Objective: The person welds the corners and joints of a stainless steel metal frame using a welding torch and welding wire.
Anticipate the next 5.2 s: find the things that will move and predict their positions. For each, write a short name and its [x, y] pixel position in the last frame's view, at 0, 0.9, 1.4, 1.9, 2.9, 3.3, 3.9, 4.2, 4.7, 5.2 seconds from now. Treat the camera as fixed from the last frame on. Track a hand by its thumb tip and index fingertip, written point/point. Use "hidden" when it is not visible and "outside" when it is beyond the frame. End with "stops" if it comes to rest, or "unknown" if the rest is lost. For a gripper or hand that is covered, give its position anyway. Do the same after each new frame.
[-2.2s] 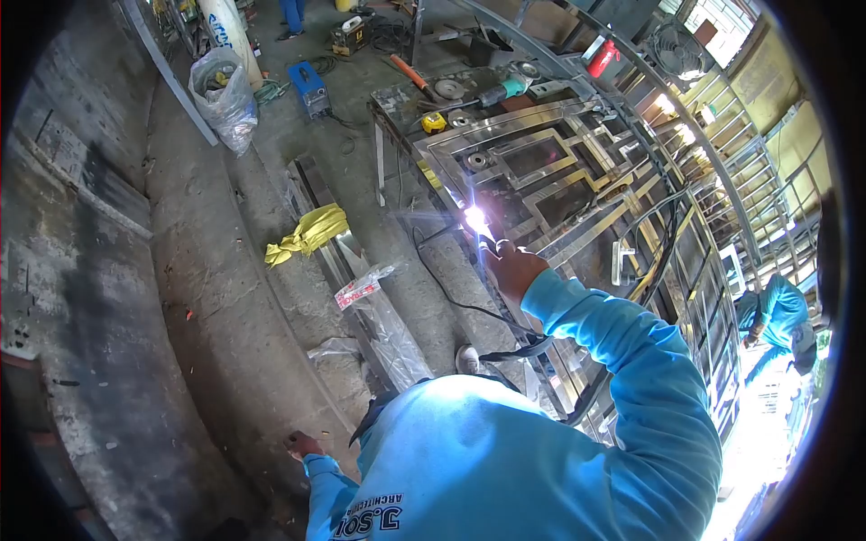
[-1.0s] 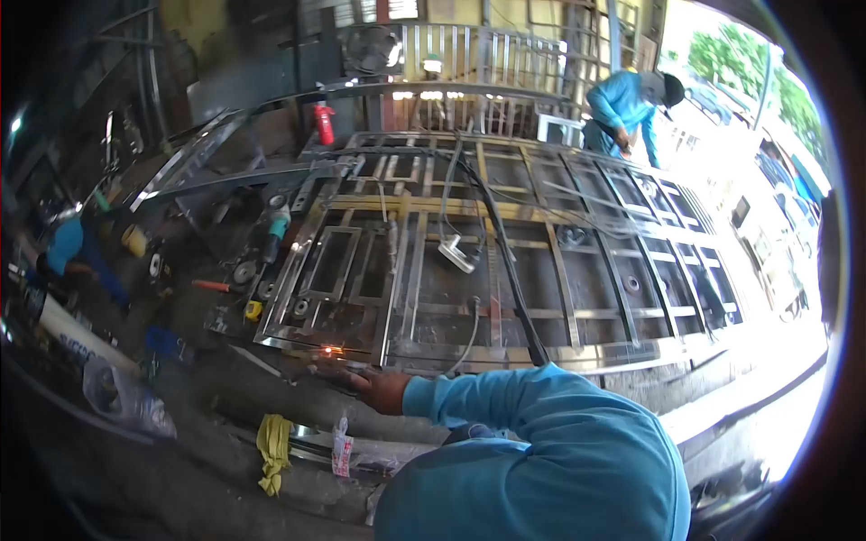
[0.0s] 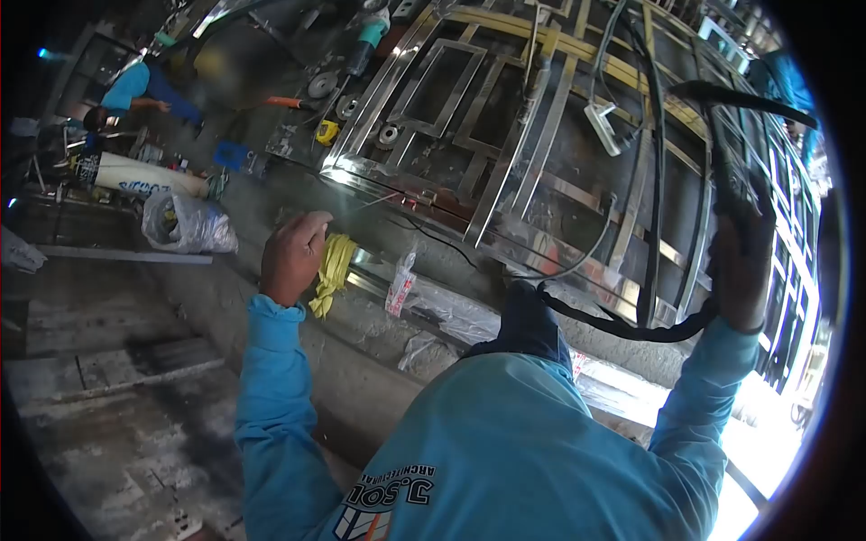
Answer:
black TIG welding torch: [725, 169] [569, 153] [783, 88] [559, 79] [465, 138] [464, 146] [460, 159] stops
thin welding filler wire: hidden [316, 352] [488, 278] [600, 219] [531, 204] hidden hidden hidden hidden hidden
left hand: [319, 228]/[323, 216] [144, 236]/[152, 232] [264, 144]/[276, 149] [483, 194]/[485, 198] [502, 199]/[488, 192] [505, 213]/[494, 185] [508, 220]/[493, 184] stops
right hand: [721, 222]/[738, 180] [591, 180]/[584, 138] [751, 132]/[751, 102] [590, 97]/[559, 49] [477, 147]/[460, 121] [481, 156]/[463, 130] [477, 164]/[458, 145] stops

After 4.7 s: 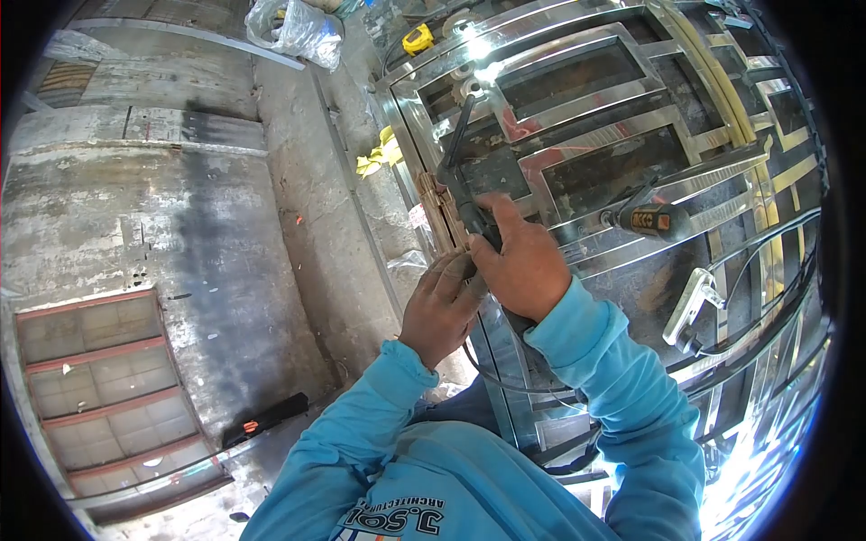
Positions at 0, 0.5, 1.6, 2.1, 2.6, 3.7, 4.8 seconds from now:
black TIG welding torch: [472, 215] [475, 214] [475, 213] [474, 211] [473, 215] [480, 208] [500, 205]
left hand: [474, 302]/[491, 265] [474, 302]/[492, 264] [475, 302]/[492, 264] [478, 300]/[490, 267] [477, 302]/[487, 267] [367, 381]/[366, 371] [453, 290]/[461, 267]
right hand: [480, 241]/[488, 198] [481, 238]/[494, 197] [481, 238]/[492, 197] [483, 236]/[493, 199] [482, 239]/[494, 199] [481, 240]/[501, 193] [502, 233]/[520, 186]

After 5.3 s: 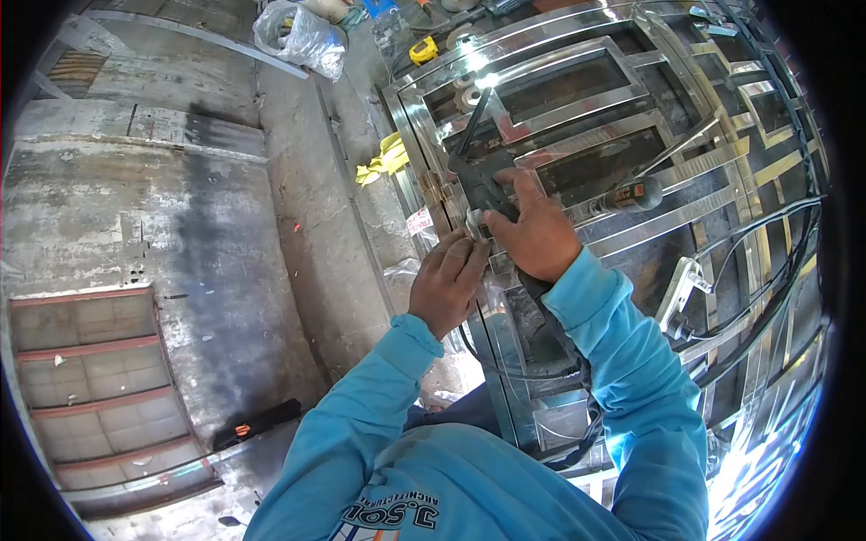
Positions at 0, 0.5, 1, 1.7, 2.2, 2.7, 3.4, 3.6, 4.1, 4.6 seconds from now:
left hand: [472, 277]/[484, 240] [480, 282]/[492, 247] [479, 282]/[489, 246] [475, 281]/[483, 247] [476, 282]/[485, 250] [478, 278]/[493, 252] [479, 277]/[492, 252] [470, 272]/[492, 248] [288, 278]/[292, 255] [239, 231]/[232, 217]
right hand: [493, 214]/[504, 176] [492, 214]/[502, 176] [487, 217]/[496, 181] [488, 216]/[496, 182] [486, 219]/[490, 186] [489, 215]/[496, 181] [488, 216]/[497, 181] [491, 212]/[504, 175] [498, 219]/[516, 174] unknown

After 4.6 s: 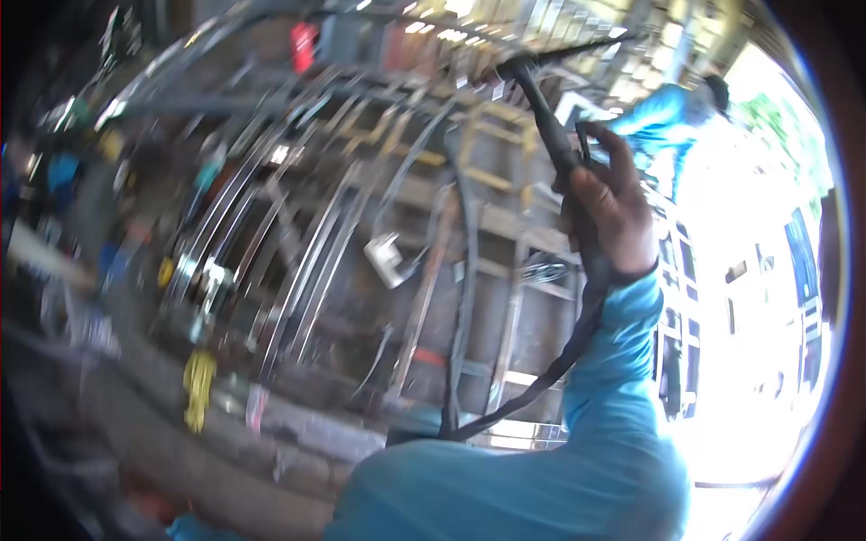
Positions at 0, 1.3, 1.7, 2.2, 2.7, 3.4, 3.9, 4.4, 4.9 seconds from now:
black TIG welding torch: [558, 143] [581, 186] [662, 270] [524, 357] [276, 274] [242, 308] [240, 312] stops
left hand: [137, 467]/[125, 458] [217, 352]/[217, 352] [255, 299]/[255, 296] [334, 318]/[329, 320] [290, 361]/[284, 338] [282, 361]/[277, 339] [277, 358]/[269, 339] stops
right hand: [573, 173]/[584, 129] [597, 207]/[606, 170] [668, 293]/[690, 257] [534, 439]/[591, 313] [292, 288]/[280, 243] [249, 315]/[241, 293] [251, 320]/[242, 301] stops

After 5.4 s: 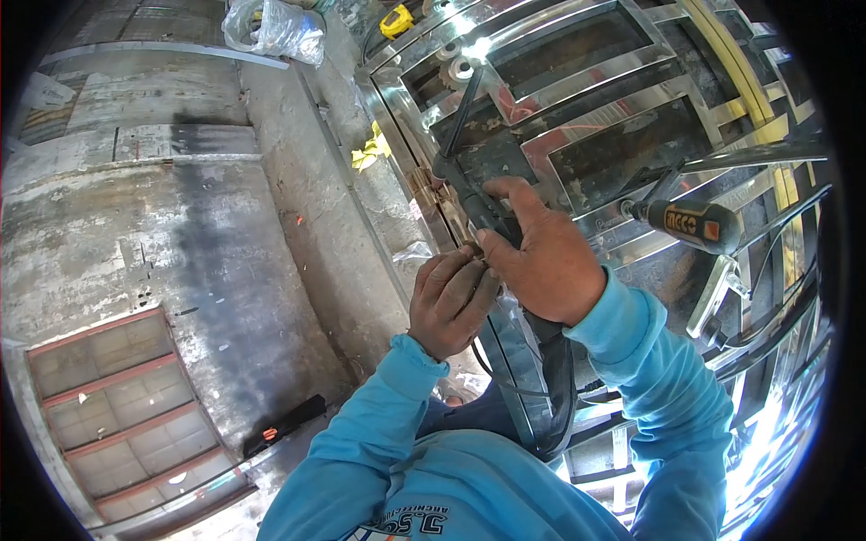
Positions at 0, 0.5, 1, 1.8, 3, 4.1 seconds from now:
black TIG welding torch: [476, 208] [479, 210] [480, 211] [481, 207] [287, 516] [304, 25]
left hand: [494, 291]/[495, 275] [492, 290]/[495, 272] [491, 289]/[496, 272] [489, 292]/[494, 271] [260, 194]/[265, 184] outside
right hand: [491, 238]/[496, 189] [493, 236]/[496, 191] [493, 238]/[498, 193] [491, 239]/[498, 193] [280, 523]/outside [278, 65]/[327, 19]

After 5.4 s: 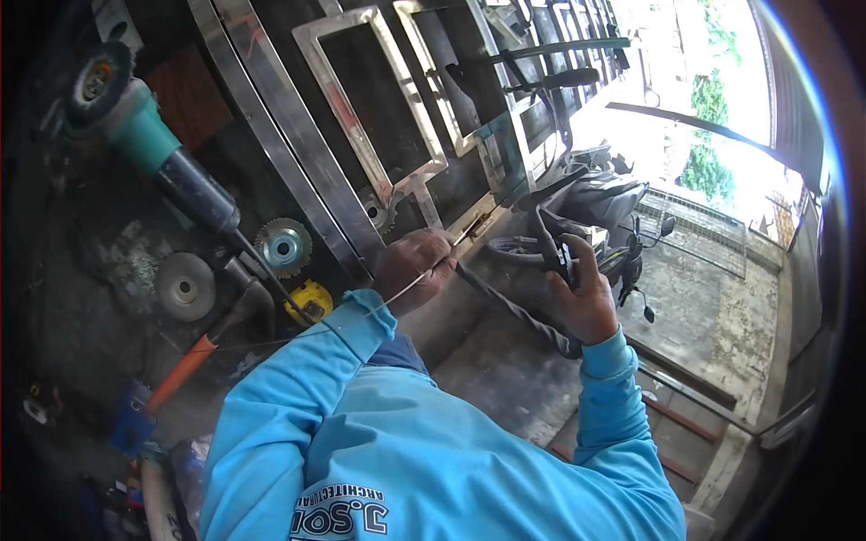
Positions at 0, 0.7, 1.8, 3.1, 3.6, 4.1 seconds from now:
black TIG welding torch: [552, 250] [515, 228] [510, 237] [496, 234] [490, 278] [568, 523]
thin welding filler wire: [401, 293] [419, 294] [409, 298] [195, 509] [167, 473] [153, 477]
left hand: [457, 252]/[446, 253] [450, 261]/[445, 254] [438, 269]/[434, 262] [206, 504]/[195, 509] [181, 496]/[165, 475] [166, 481]/[166, 471]
right hand: [554, 277]/[567, 236] [523, 251]/[524, 216] [514, 261]/[516, 227] [496, 273]/[500, 246] [479, 287]/[502, 271] [561, 539]/[577, 508]

